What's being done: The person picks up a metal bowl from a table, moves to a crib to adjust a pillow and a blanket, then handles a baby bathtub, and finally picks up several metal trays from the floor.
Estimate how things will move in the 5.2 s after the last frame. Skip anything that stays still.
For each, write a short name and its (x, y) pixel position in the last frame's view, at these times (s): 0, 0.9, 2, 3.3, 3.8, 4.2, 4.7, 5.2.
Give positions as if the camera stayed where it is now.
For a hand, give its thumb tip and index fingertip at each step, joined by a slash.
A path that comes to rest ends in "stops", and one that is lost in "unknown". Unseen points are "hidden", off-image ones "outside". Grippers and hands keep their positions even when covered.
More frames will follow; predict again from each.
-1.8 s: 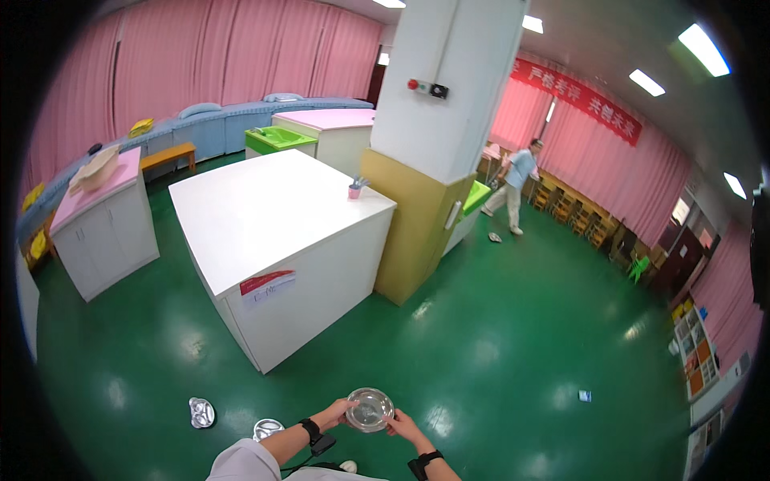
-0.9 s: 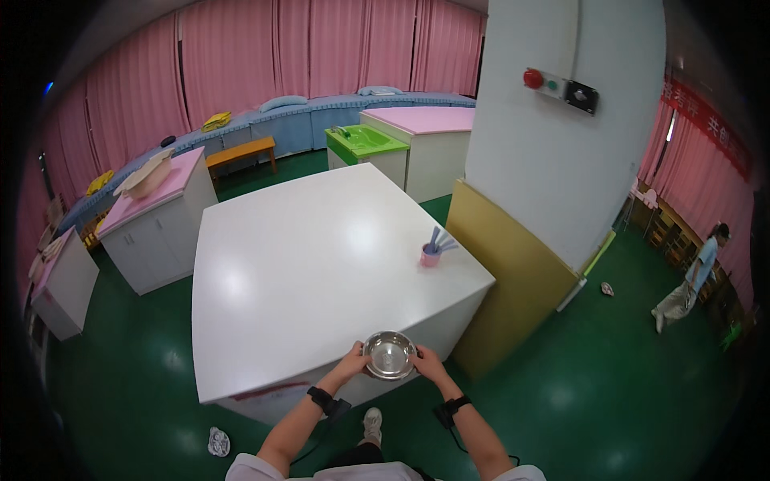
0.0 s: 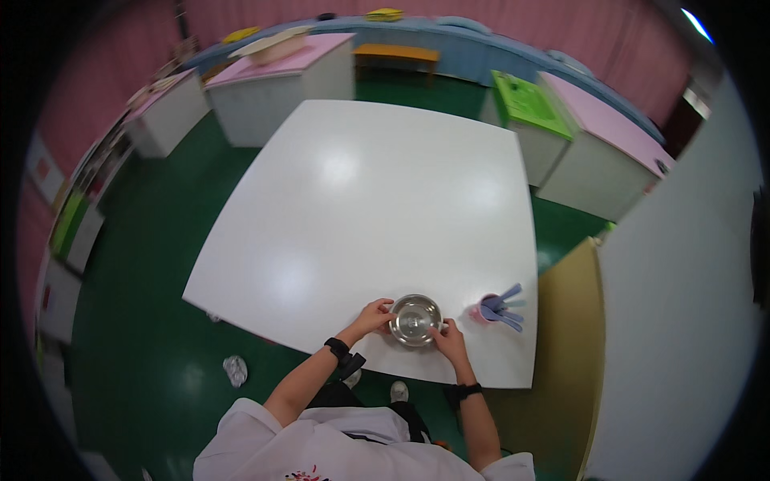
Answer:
round metal bowl: (415, 320) hidden hidden hidden hidden (154, 235) (154, 235) hidden
left hand: (397, 315)/(396, 305) (230, 479)/(235, 478) outside (100, 333)/(104, 333) (101, 272)/(105, 274) (107, 244)/(111, 246) (126, 199)/(128, 201) (131, 190)/(130, 193)
right hand: (439, 332)/(449, 326) (226, 348)/(226, 346) (109, 427)/(109, 425) (66, 332)/(63, 332) (71, 275)/(68, 274) (77, 242)/(76, 242) (102, 197)/(101, 195) (155, 157)/(158, 152)

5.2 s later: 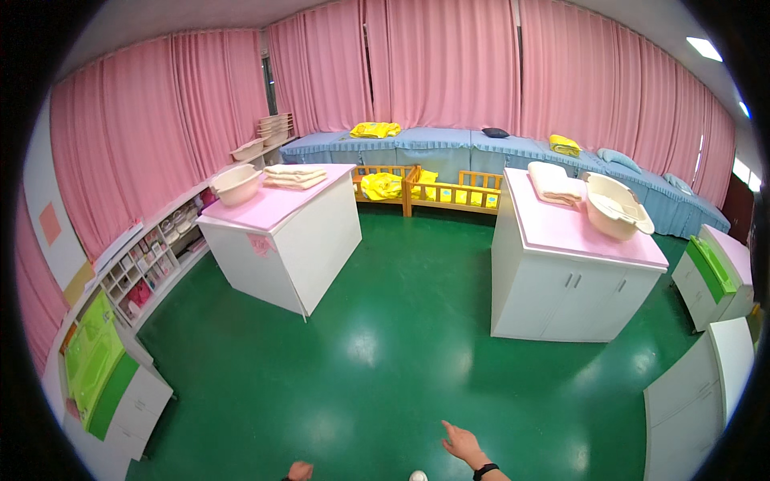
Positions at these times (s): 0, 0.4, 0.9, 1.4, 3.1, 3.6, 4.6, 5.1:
small yellow pillow with white ring: hidden hidden hidden (378, 190) (378, 190) (378, 190) (375, 178) (330, 182)
small yellow pillow with blue circle: hidden hidden hidden (393, 188) (393, 188) (393, 188) (392, 188) (364, 172)
left hand: (310, 473)/(309, 478) (304, 418)/(304, 424) (333, 295)/(331, 301) (323, 294)/(324, 296) (355, 183)/(356, 185) (363, 190)/(362, 193) (373, 181)/(372, 184) (332, 187)/(330, 183)
right hand: (448, 441)/(451, 427) (476, 414)/(477, 415) (472, 383)/(474, 386) (454, 258)/(456, 257) (401, 185)/(402, 187) (400, 193)/(403, 194) (394, 191)/(396, 191) (368, 173)/(369, 175)

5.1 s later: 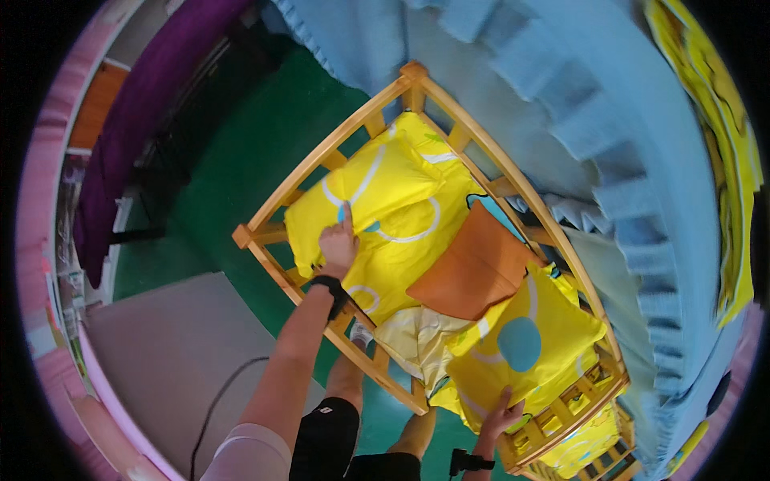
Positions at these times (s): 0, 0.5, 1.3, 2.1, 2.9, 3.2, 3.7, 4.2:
small yellow pillow with white ring: (359, 196) (354, 209) (336, 226) (327, 231) stops
small yellow pillow with blue circle: (520, 343) (461, 226) (410, 154) (404, 165) (433, 167) stops
orange square cushion: (474, 267) (474, 267) (474, 267) (474, 267) (479, 267) (487, 274) (426, 225) (336, 160)
left hand: (356, 238)/(352, 205) (378, 245)/(364, 212) (340, 252)/(336, 247) (322, 242)/(315, 249) (413, 250)/(411, 255) (452, 282)/(437, 265) (375, 250)/(357, 223) (317, 183)/(294, 130)
right hand: (512, 391)/(510, 392) (482, 279)/(481, 280) (415, 191)/(418, 203) (428, 196)/(426, 207) (516, 263)/(544, 256) (511, 308)/(510, 305) (445, 277)/(453, 261) (353, 238)/(366, 217)

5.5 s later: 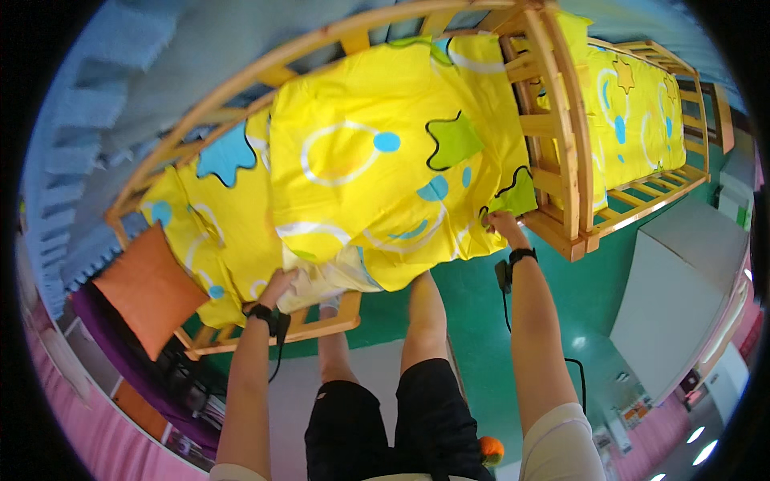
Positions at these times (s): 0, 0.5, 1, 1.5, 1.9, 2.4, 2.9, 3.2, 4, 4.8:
yellow patterned sheet with pale underside: (325, 275) (273, 434) hidden hidden hidden hidden hidden hidden hidden hidden
left hand: (300, 276)/(299, 281) (178, 455)/(181, 417) unknown
right hand: (485, 220)/(484, 222) (487, 276)/(493, 261) (188, 412)/(115, 369) unknown

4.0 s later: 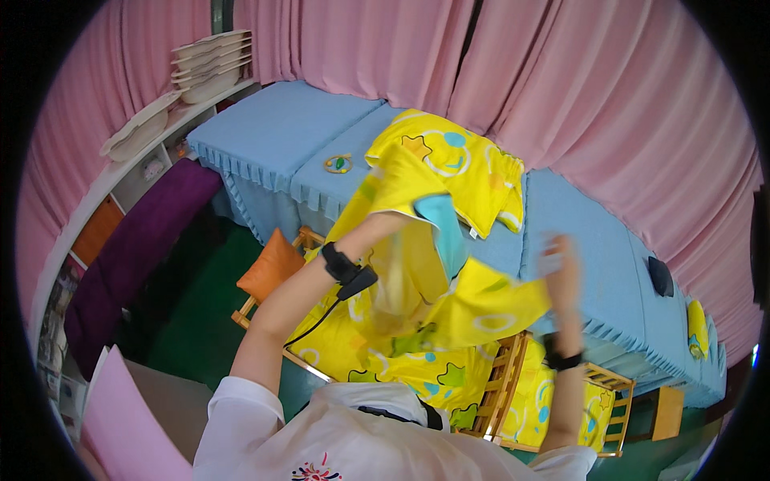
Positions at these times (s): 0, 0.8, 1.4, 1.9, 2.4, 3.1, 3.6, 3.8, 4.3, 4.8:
yellow patterned sheet with pale underside: (415, 259) (421, 248) (404, 324) (417, 313) (424, 315) (398, 366) (406, 363) (406, 364) (418, 367) (401, 365)
left hand: (424, 220)/(428, 208) (349, 277)/(344, 261) (300, 283)/(298, 279) (293, 250)/(308, 240) (286, 251)/(297, 244) (269, 241)/(272, 240) (275, 220)/(279, 218) (268, 222)/(269, 220) (264, 220)/(264, 218) (274, 239)/(278, 233)
right hand: (507, 279)/(502, 258) (482, 230)/(485, 208) (512, 330)/(520, 323) (560, 314)/(565, 309) (560, 356)/(572, 356) (529, 432)/(534, 427) (529, 461)/(533, 458) (526, 463)/(528, 463) (545, 456)/(544, 452) (541, 456)/(551, 450)

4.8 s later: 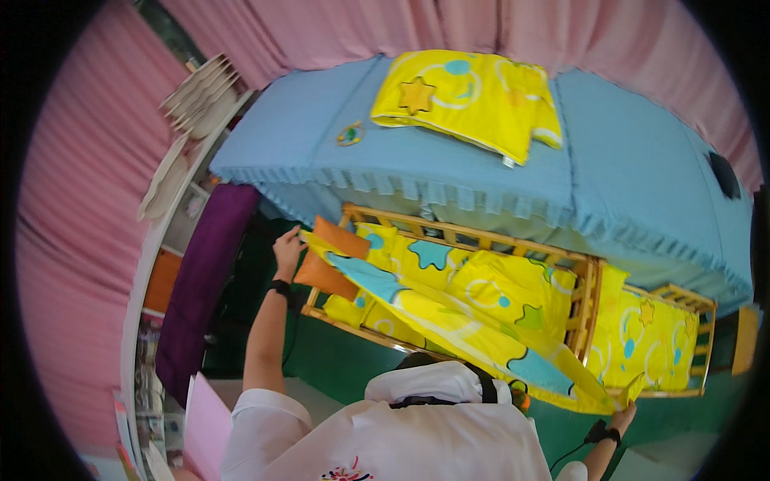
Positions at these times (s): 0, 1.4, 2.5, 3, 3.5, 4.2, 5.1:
yellow patterned sheet with pale underside: (457, 329) (578, 216) (600, 320) (554, 317) (544, 343) (564, 316) (548, 359)
left hand: (307, 232)/(310, 225) (422, 309)/(430, 326) (439, 265)/(434, 261) (550, 294)/(544, 280) (558, 337)/(564, 315) (504, 297)/(507, 285) (466, 277)/(474, 278)

